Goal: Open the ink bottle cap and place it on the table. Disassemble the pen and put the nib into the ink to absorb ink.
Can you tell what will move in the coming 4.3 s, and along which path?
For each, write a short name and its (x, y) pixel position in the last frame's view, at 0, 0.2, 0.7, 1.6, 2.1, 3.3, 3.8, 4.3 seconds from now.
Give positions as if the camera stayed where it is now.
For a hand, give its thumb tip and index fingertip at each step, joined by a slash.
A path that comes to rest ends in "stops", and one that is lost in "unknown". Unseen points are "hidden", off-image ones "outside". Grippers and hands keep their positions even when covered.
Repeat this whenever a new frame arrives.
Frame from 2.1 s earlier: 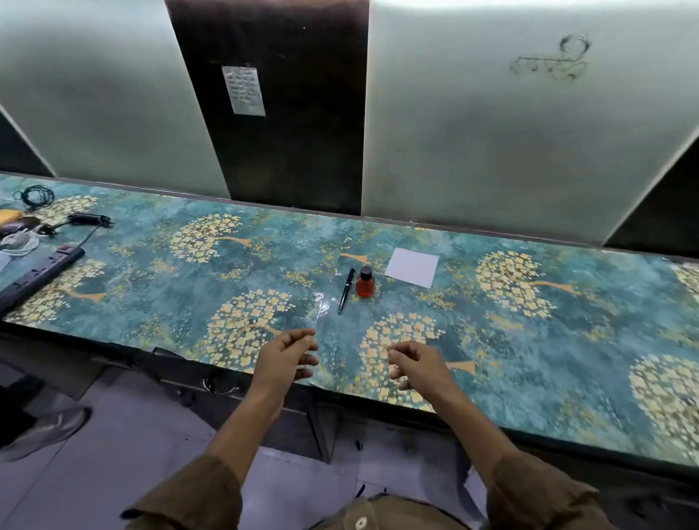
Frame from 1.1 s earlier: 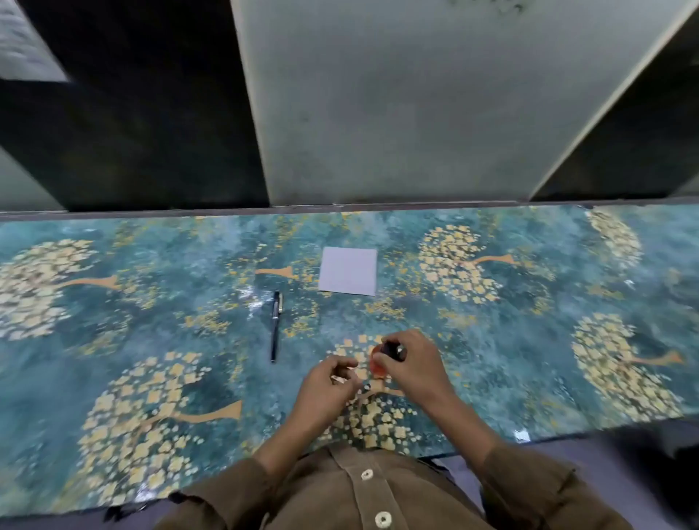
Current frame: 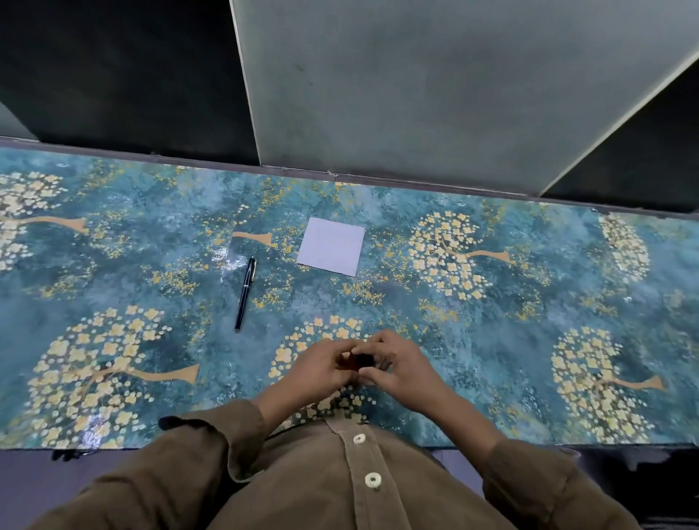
red ink bottle: (355, 363) (352, 361) (355, 361) (354, 364) (356, 359) (369, 359) stops
black round bottle cap: (366, 358) (366, 359) (368, 360) (368, 362) (369, 356) (399, 337) (414, 357) (413, 356)
left hand: (365, 376)/(373, 350) (363, 376)/(369, 348) (366, 380)/(372, 349) (360, 375)/(368, 343) (359, 371)/(370, 341) (378, 371)/(366, 331) (351, 385)/(343, 358) (287, 313)/(284, 308)
right hand: (359, 369)/(352, 348) (357, 370)/(372, 350) (358, 368)/(369, 351) (355, 371)/(365, 346) (358, 365)/(369, 341) (398, 342)/(381, 325) (412, 365)/(418, 357) (420, 350)/(428, 337)

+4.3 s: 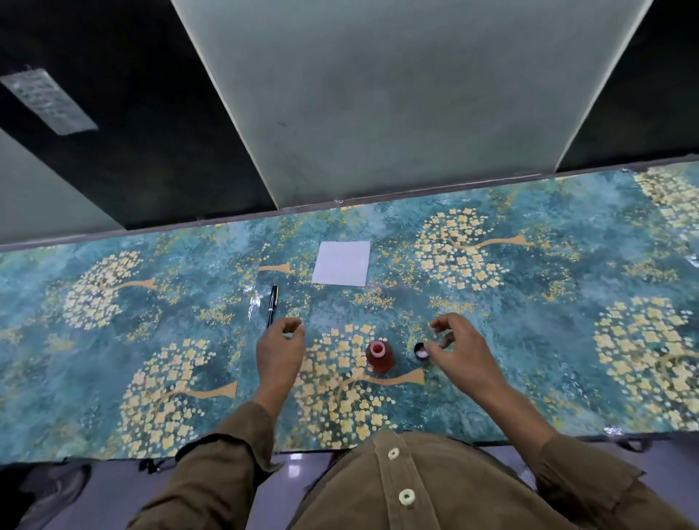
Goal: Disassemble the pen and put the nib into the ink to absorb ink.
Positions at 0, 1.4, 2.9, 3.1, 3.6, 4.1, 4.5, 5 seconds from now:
black pen cap with clip: (273, 298) (320, 350) (231, 353) (258, 343) (271, 349) (249, 354) stops
black pen barrel: (270, 318) (303, 373) (219, 382) (216, 387) (218, 390) (241, 399) (241, 408) (237, 417)
pen nib section: hidden hidden hidden (207, 373) (205, 375) (230, 374) (236, 370) (223, 372)
left hand: (301, 326)/(299, 323) (295, 381)/(298, 388) (209, 373)/(219, 396) (208, 376)/(218, 394) (207, 388)/(219, 390) (235, 391)/(238, 396) (237, 391)/(245, 396) (229, 391)/(238, 394)
right hand: (426, 343)/(431, 329) (301, 361)/(300, 363) (221, 353)/(227, 355) (247, 341)/(253, 344) (273, 353)/(283, 342) (225, 378)/(231, 385) (234, 378)/(231, 376) (222, 380)/(225, 379)

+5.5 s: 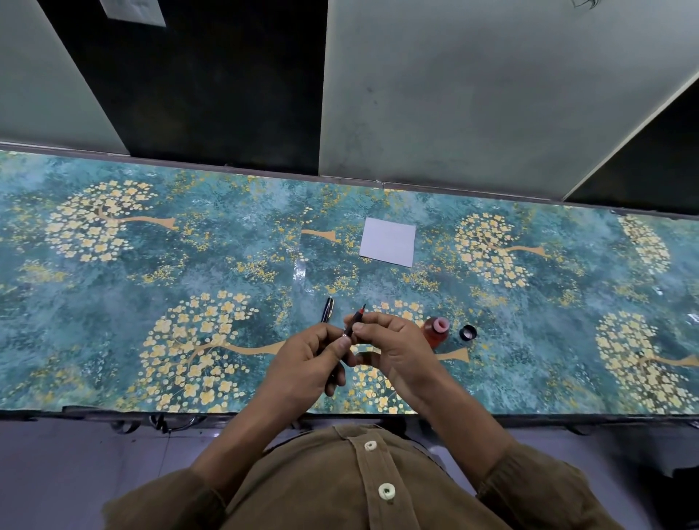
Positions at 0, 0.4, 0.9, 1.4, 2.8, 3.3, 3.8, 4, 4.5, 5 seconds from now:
black pen barrel: (334, 369) (331, 372) (300, 341) (305, 329) (340, 313) (337, 316) (372, 305) (368, 341) (350, 312) (340, 310)
pen nib section: (356, 319) (354, 325) (350, 314) (345, 309) stops
red pen ink converter: hidden hidden hidden hidden (318, 333) (318, 334) (318, 336) (307, 339) (315, 345) (389, 340)
left hand: (345, 340)/(351, 348) (342, 344)/(349, 352) (318, 337)/(323, 340) (282, 326)/(282, 328) (315, 348)/(323, 335) (315, 344)/(327, 332) (312, 345)/(313, 339) (302, 348)/(304, 344) (311, 352)/(311, 348) (388, 350)/(392, 342)
right hand: (352, 328)/(344, 324) (347, 332)/(346, 337) (347, 316)/(353, 317) (345, 313)/(355, 311) (327, 325)/(325, 322) (323, 328)/(322, 321) (363, 308)/(360, 313) (360, 354)/(364, 351) (346, 338)/(354, 332) (396, 340)/(390, 337)

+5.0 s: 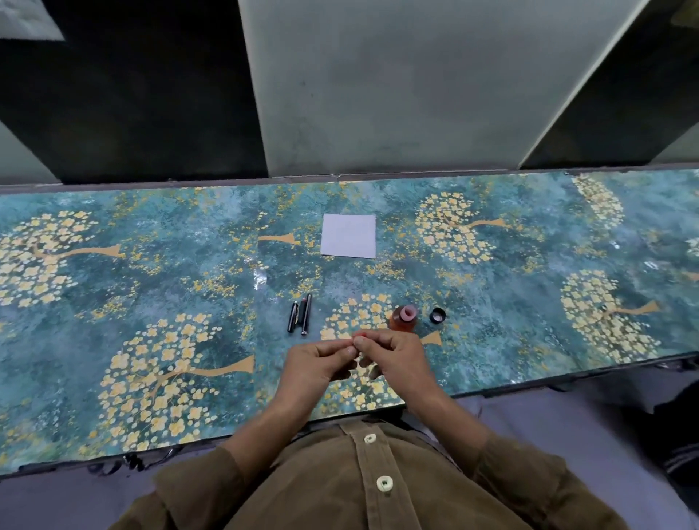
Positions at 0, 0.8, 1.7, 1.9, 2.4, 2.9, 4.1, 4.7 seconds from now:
red pen ink converter: (353, 340) (413, 301) hidden hidden hidden hidden hidden hidden
left hand: (353, 350)/(356, 341) (411, 308)/(419, 307) (407, 312)/(417, 311) (408, 311)/(417, 310) (405, 314)/(416, 310) (403, 318)/(415, 313) (405, 314)/(414, 312) (407, 313)/(415, 312)
right hand: (359, 339)/(353, 337) (420, 304)/(413, 295) (411, 303)/(407, 295) (411, 302)/(409, 300) (409, 303)/(407, 296) (404, 302)/(416, 304) (408, 303)/(412, 303) (411, 303)/(413, 303)

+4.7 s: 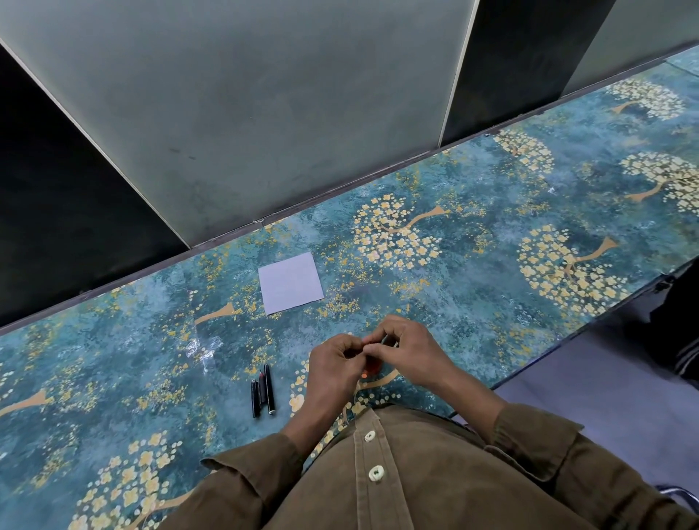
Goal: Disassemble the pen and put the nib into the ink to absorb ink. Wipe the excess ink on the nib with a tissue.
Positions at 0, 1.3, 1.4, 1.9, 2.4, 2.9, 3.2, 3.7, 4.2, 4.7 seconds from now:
red pen ink converter: hidden hidden hidden (378, 340) (383, 342) (387, 344) (358, 352) (326, 392) (322, 429) (321, 427)
left hand: (366, 357)/(374, 353) (367, 356)/(375, 353) (364, 359)/(373, 354) (371, 365)/(363, 351) (354, 377)/(346, 363) (358, 382)/(352, 373) (361, 374)/(358, 364) (338, 400)/(332, 407) (272, 409)/(260, 420) (275, 405)/(265, 411)
right hand: (366, 346)/(369, 345) (364, 347)/(372, 348) (362, 347)/(375, 348) (379, 328)/(384, 330) (389, 331)/(392, 332) (398, 339)/(399, 337) (374, 363)/(370, 360) (337, 413)/(337, 400) (328, 448)/(326, 437) (325, 447)/(324, 432)

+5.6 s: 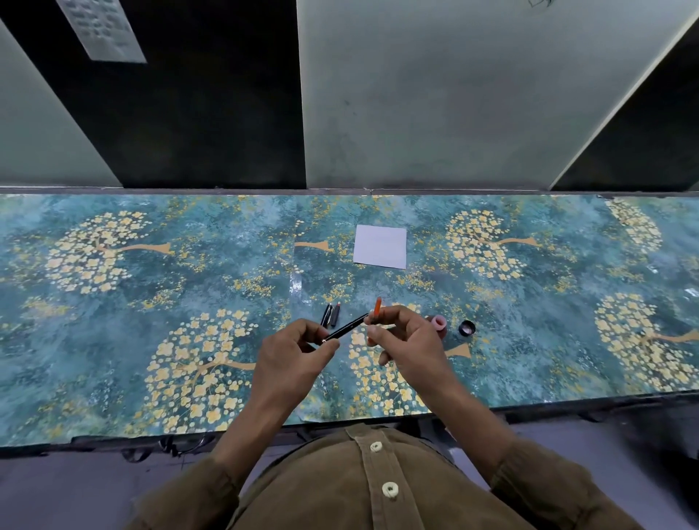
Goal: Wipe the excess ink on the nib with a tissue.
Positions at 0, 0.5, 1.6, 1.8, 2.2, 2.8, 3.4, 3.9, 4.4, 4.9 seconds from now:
black pen barrel: (345, 329) (342, 353) hidden hidden (330, 362) (330, 362) (330, 362) hidden hidden hidden
red pen ink converter: (375, 316) (354, 333) (379, 328) (371, 313) (326, 272) (309, 278) hidden hidden hidden (362, 356)
white square tissue: (380, 247) (380, 247) (380, 247) (380, 247) (380, 247) (379, 247) (311, 260) (351, 306) (360, 336) (365, 356)
left hand: (337, 341)/(330, 340) (348, 336)/(341, 329) (346, 338)/(334, 334) (359, 304)/(359, 316) (336, 272)/(338, 271) (318, 280)/(320, 275) (328, 296)/(337, 289) (360, 339)/(365, 345) (363, 367)/(368, 370) (357, 366)/(366, 366)
right hand: (372, 329)/(370, 322) (350, 351)/(348, 344) (374, 339)/(375, 336) (366, 325)/(369, 323) (357, 268)/(358, 265) (381, 249)/(401, 242) (331, 252)/(329, 285) (367, 311)/(357, 306) (379, 334)/(367, 330) (387, 341)/(367, 333)

